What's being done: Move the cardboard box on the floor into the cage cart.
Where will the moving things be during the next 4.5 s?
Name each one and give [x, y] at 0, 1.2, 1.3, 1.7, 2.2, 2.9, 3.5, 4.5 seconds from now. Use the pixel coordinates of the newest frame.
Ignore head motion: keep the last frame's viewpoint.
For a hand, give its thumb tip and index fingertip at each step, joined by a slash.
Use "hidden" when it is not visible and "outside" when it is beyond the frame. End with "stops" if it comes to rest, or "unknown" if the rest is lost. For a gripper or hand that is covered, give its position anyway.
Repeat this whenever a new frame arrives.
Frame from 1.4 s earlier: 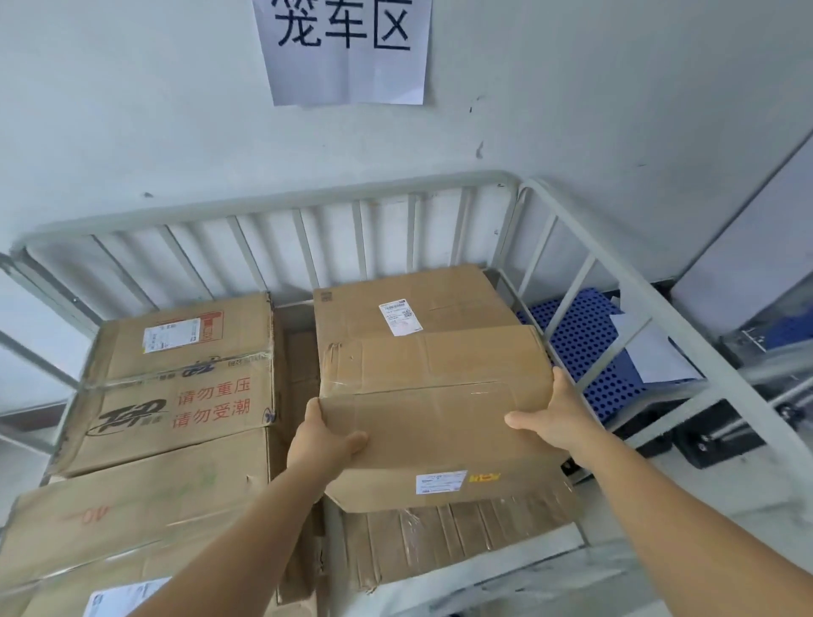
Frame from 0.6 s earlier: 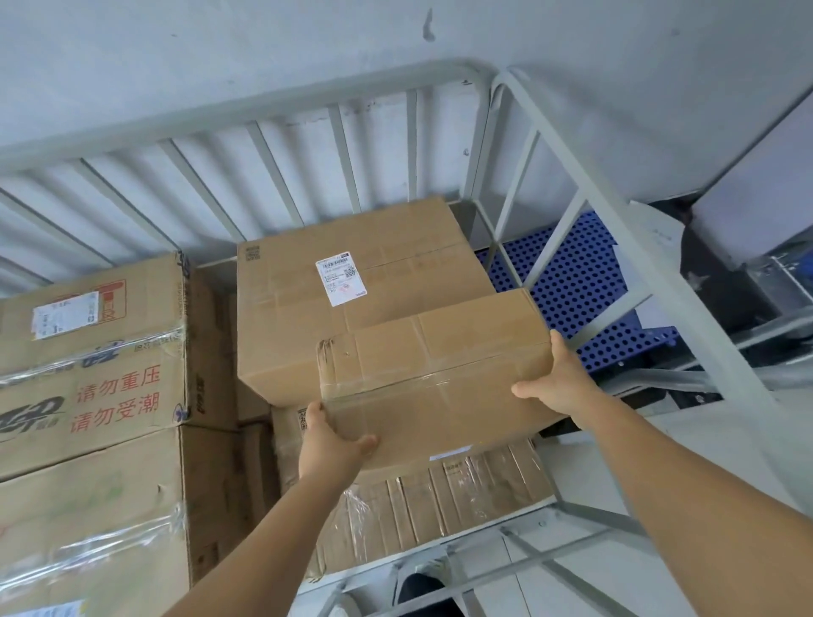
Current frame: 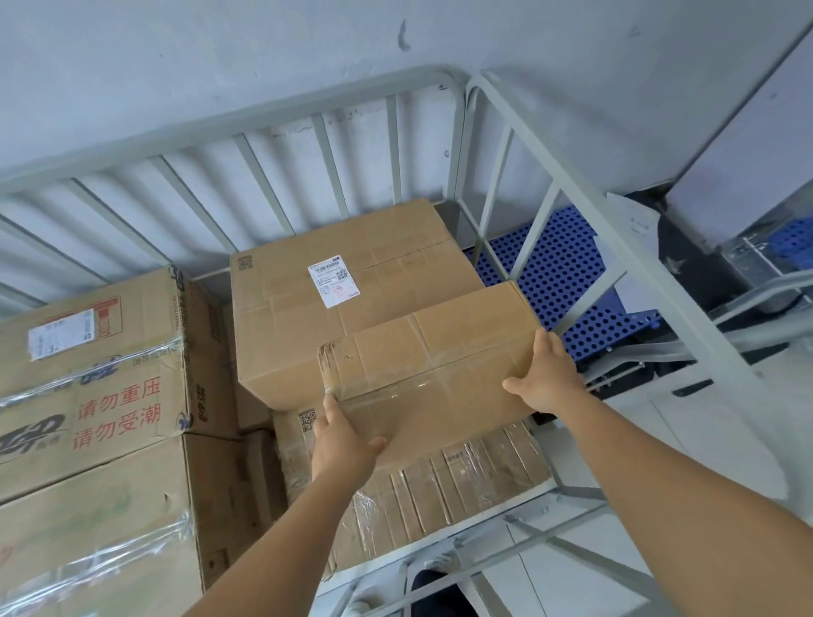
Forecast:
long cardboard box with small yellow sticker: [429, 375] [412, 593] stops
left hand: [383, 437]/[328, 388] outside outside unknown
right hand: [505, 379]/[545, 325] outside outside unknown

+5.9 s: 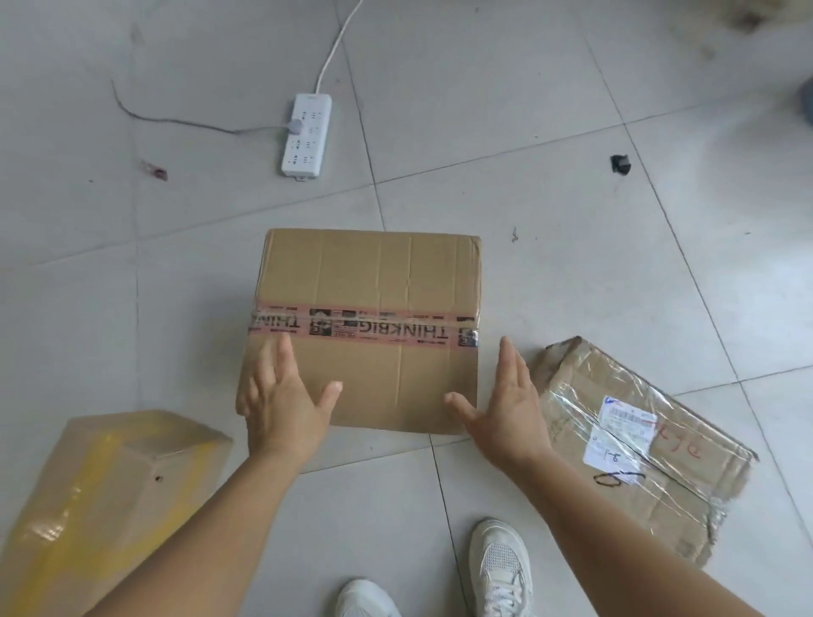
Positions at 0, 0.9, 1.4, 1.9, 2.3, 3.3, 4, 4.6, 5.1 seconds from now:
cardboard box with pink THINKBIG tape: [365, 328] [259, 297] hidden hidden hidden hidden hidden hidden hidden
left hand: [336, 376]/[277, 328] [153, 391]/[69, 347] unknown
right hand: [446, 390]/[507, 334] [380, 365]/[411, 284] unknown

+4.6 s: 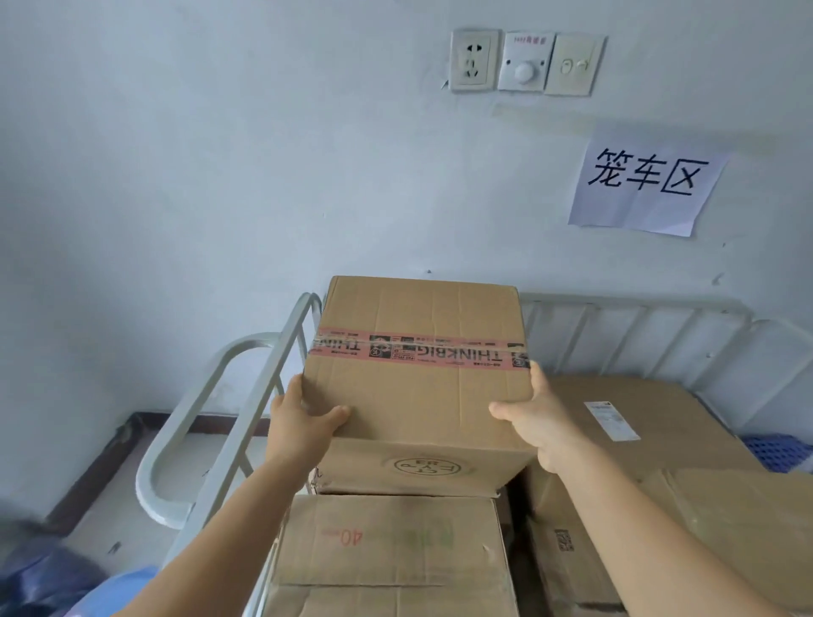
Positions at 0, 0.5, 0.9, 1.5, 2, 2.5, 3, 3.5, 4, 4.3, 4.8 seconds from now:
cardboard box with pink THINKBIG tape: [419, 375] [399, 392] [400, 374] [392, 366] [401, 369] stops
left hand: [349, 404]/[308, 374] [344, 386]/[312, 367] [349, 364]/[315, 348] [382, 393]/[360, 358] [496, 471]/[495, 410] outside unknown
right hand: [487, 407]/[527, 359] [446, 389]/[473, 358] [443, 369]/[466, 341] [435, 392]/[457, 351] [530, 493]/[564, 431] outside unknown

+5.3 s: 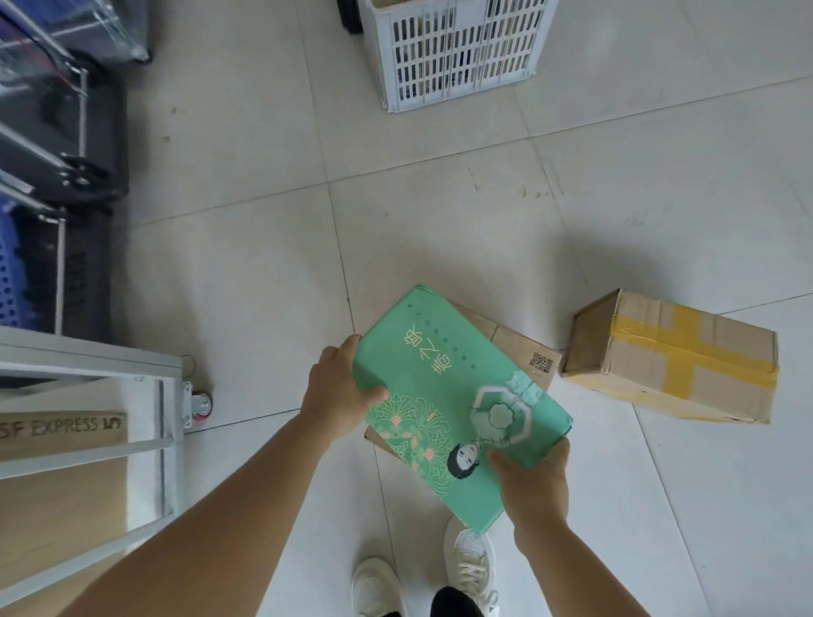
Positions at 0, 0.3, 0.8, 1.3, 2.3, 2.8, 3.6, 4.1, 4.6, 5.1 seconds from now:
green illustrated box: [457, 401] [413, 338] outside hidden hidden outside outside outside stops
left hand: [387, 390]/[365, 341] [298, 375]/[245, 304] unknown
right hand: [493, 458]/[530, 441] [471, 399]/[534, 325] unknown

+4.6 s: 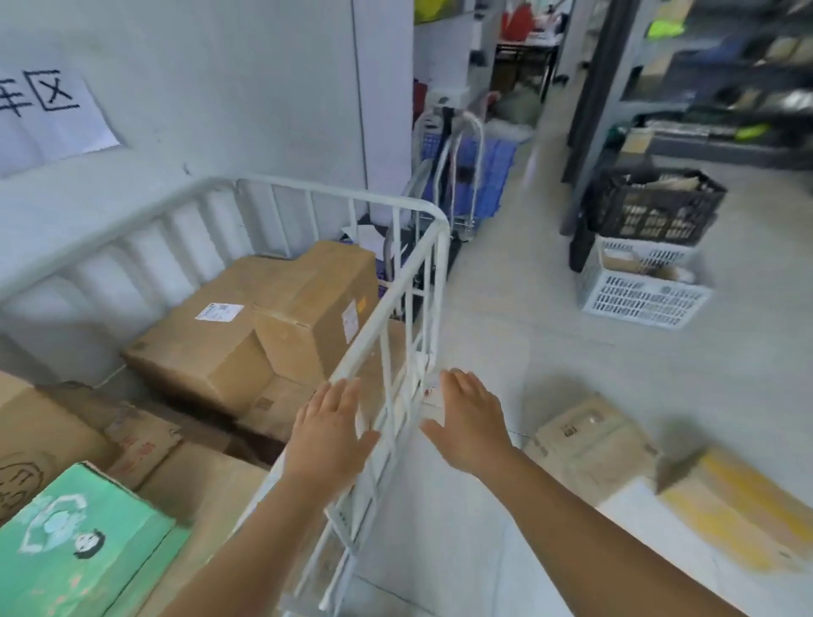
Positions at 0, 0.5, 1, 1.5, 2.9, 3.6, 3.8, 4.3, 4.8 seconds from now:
SF cardboard box with printed QR code: [591, 448] [591, 448] [591, 448] [591, 448] [581, 419] [541, 280] [521, 235] [224, 255] outside
left hand: [376, 417]/[356, 365] [546, 424]/[532, 379] [575, 379]/[561, 351] [579, 393]/[561, 371] [570, 448]/[550, 431] [508, 313]/[463, 284] [482, 281]/[414, 241] [113, 368]/outside outside
right hand: [421, 410]/[441, 372] [610, 450]/[640, 425] [633, 406]/[666, 392] [663, 402]/[678, 392] [617, 418]/[615, 409] [594, 286]/[595, 264] [580, 245]/[583, 217] [335, 232]/[346, 171] [68, 396]/[99, 342]

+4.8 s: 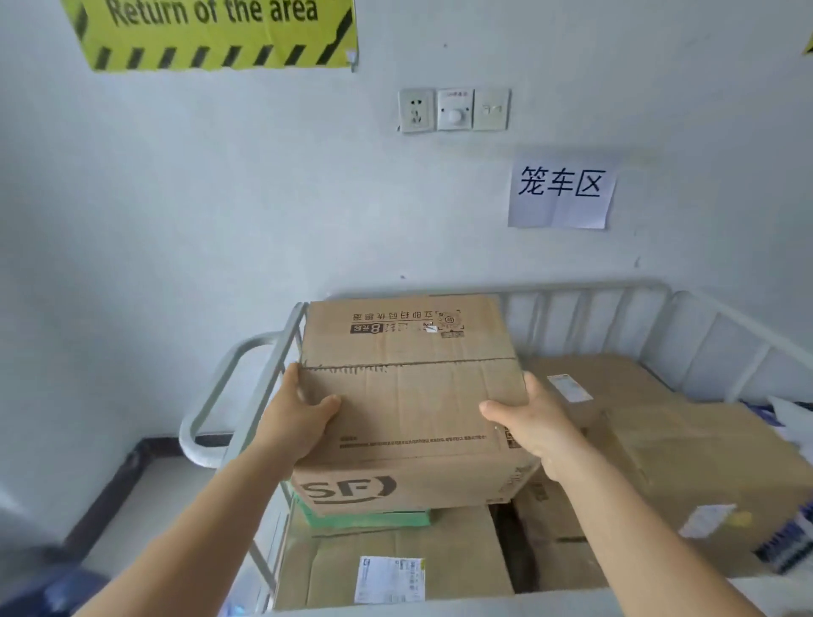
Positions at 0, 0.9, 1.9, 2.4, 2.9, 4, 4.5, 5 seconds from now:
SF cardboard box with printed QR code: [409, 397] [455, 458] [537, 352] [538, 374] [549, 382] [549, 382] hidden hidden
left hand: [338, 393]/[296, 354] [382, 431]/[354, 416] [522, 333]/[495, 317] [521, 342]/[497, 330] [545, 347]/[524, 328] outside unknown
right hand: [473, 404]/[506, 375] [493, 428]/[532, 419] [593, 332]/[604, 320] [588, 345]/[604, 334] [592, 342]/[610, 323] outside unknown

